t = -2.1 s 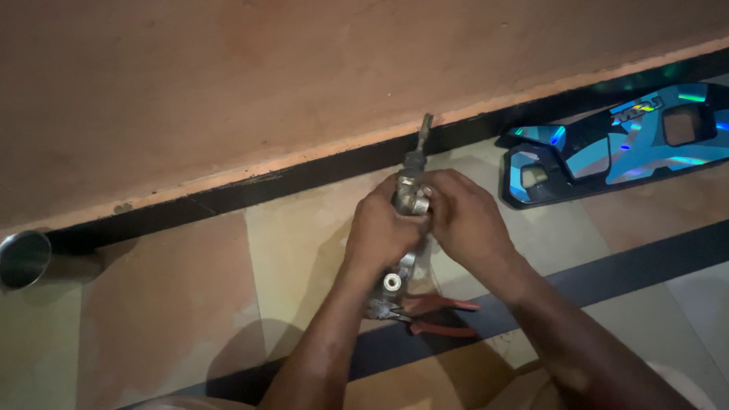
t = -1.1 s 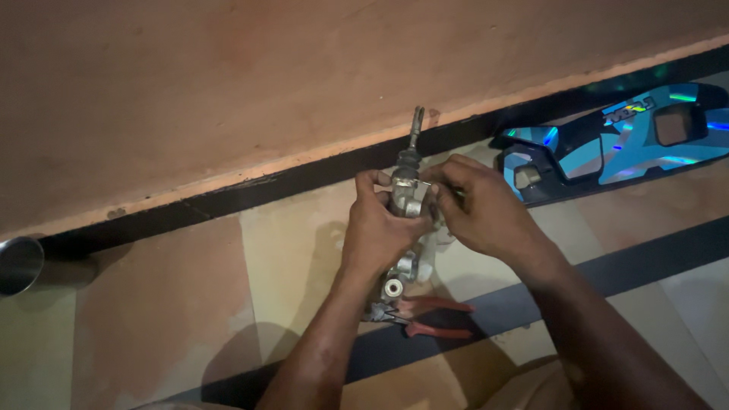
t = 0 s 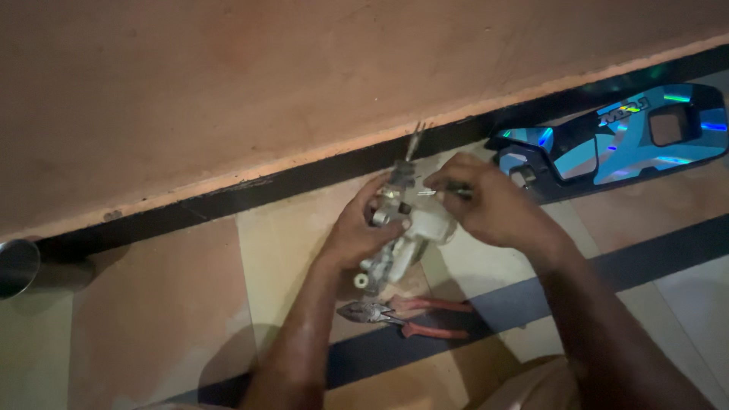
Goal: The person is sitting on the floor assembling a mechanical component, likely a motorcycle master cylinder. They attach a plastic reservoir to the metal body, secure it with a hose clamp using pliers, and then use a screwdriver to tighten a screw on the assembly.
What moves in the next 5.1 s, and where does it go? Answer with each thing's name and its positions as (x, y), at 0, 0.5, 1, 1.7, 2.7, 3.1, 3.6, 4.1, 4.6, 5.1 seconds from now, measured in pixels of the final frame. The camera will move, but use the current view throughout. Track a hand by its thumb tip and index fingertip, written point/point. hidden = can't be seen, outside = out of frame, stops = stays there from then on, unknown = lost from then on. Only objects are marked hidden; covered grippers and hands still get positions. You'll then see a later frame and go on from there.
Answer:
metal master cylinder with plastic reservoir: (399, 225) (380, 234) (379, 238) (380, 245) (380, 242) (384, 241) stops
small green-handled screwdriver: (451, 190) (427, 211) (428, 214) (415, 214) (406, 221) (405, 221) (407, 219) (421, 214) (432, 179) (424, 189)
left hand: (408, 226)/(395, 174) (367, 232)/(381, 210) (372, 228)/(369, 199) (370, 219)/(367, 215) (371, 217)/(369, 212) (372, 214)/(370, 208) (375, 216)/(372, 208) stops
right hand: (441, 197)/(429, 186) (427, 216)/(419, 211) (415, 217)/(415, 213) (401, 218)/(408, 216) (407, 224)/(408, 223) (408, 220)/(409, 219) (412, 218)/(414, 218) (421, 215)/(414, 211) (421, 189)/(427, 173) (415, 193)/(419, 179)

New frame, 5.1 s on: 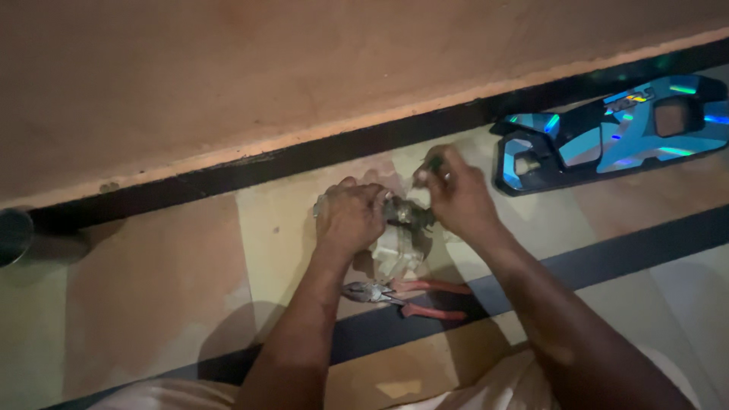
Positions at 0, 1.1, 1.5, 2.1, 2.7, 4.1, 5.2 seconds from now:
small green-handled screwdriver: (431, 170) (418, 180) (429, 170) (433, 170) (426, 169) (419, 179) (426, 174)

